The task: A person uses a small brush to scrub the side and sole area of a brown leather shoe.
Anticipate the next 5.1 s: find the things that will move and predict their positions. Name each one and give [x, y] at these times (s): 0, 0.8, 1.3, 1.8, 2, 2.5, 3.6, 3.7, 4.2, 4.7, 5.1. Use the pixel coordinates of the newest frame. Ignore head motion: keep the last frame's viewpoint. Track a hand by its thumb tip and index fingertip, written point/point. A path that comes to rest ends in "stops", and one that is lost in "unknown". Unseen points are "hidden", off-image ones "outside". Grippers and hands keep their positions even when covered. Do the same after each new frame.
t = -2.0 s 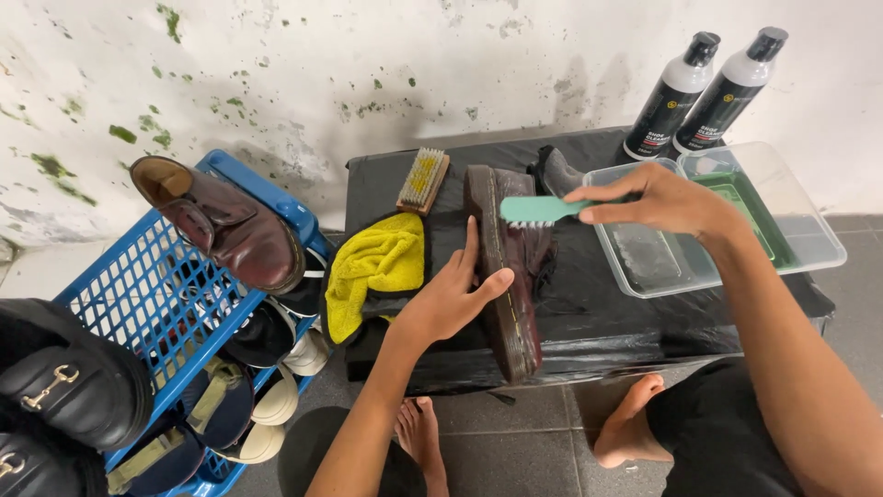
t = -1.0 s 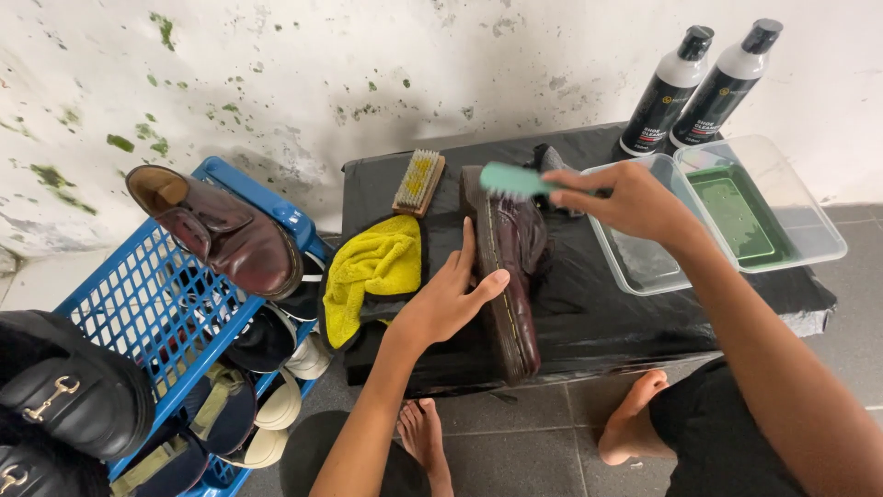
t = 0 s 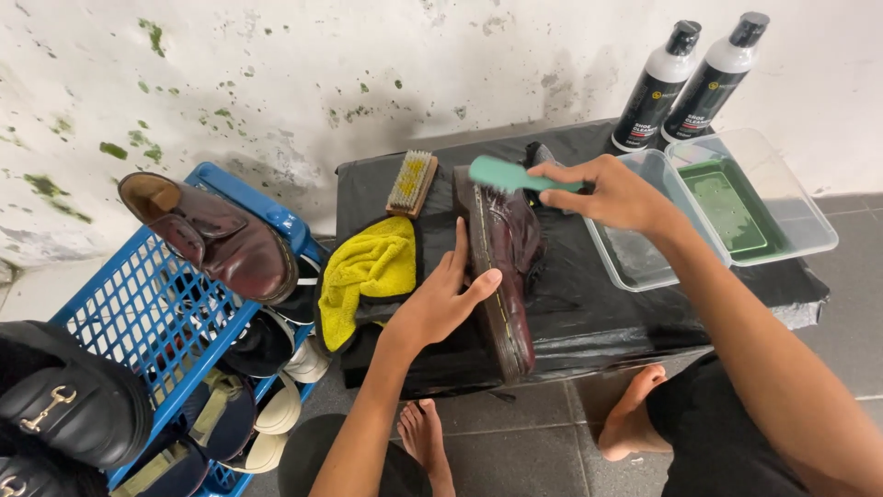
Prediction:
mint green scrub brush: [521, 178] [510, 173] [512, 184] [507, 191] [502, 180] [509, 170] [494, 187] [496, 185] [509, 179] [508, 204] [516, 190]
left hand: [502, 272]/[458, 218] [502, 270]/[464, 214] [499, 272]/[465, 222] [495, 273]/[467, 219] [494, 276]/[464, 221] [494, 278]/[459, 225] [486, 274]/[459, 226] [493, 275]/[462, 224] [495, 280]/[463, 226] [492, 278]/[461, 226] [501, 291]/[467, 229]
right hand: [535, 200]/[525, 171] [530, 196]/[520, 169] [539, 193]/[517, 174] [523, 197]/[507, 183] [519, 191]/[508, 181] [522, 181]/[517, 167] [505, 200]/[494, 183] [505, 196]/[494, 180] [522, 195]/[512, 182] [530, 217]/[522, 208] [532, 206]/[522, 192]

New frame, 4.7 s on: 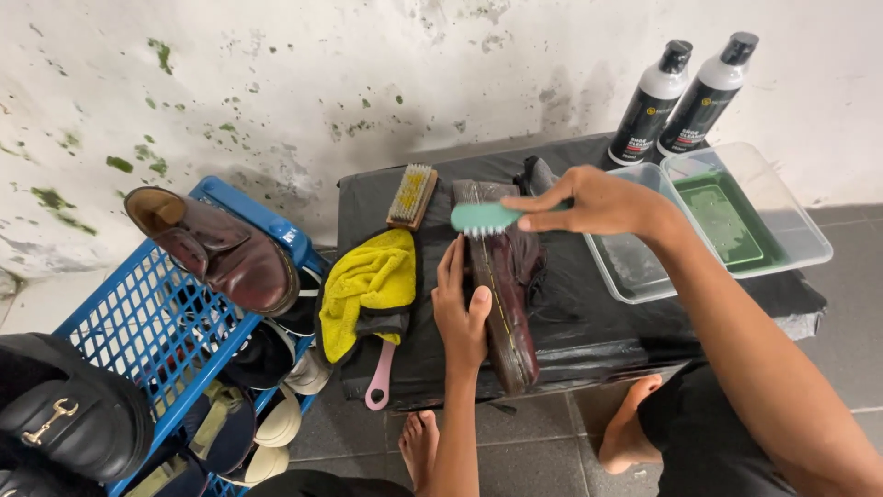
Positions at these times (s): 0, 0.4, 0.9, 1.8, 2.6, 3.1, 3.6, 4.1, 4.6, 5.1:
mint green scrub brush: [504, 215] [511, 202] [516, 215] [512, 195] [518, 187] [515, 176] [513, 180] [507, 178] [504, 193] [510, 176]
left hand: [488, 288]/[458, 237] [497, 301]/[464, 240] [513, 309]/[463, 233] [528, 321]/[471, 227] [508, 262]/[447, 214] [502, 262]/[459, 219] [501, 265]/[459, 222] stops
right hand: [525, 228]/[517, 219] [527, 218]/[517, 203] [543, 233]/[525, 219] [533, 220]/[522, 200] [537, 206]/[526, 190] [529, 206]/[515, 167] [534, 192]/[514, 165] [530, 196]/[502, 168] [540, 203]/[513, 183] [530, 194]/[511, 176]

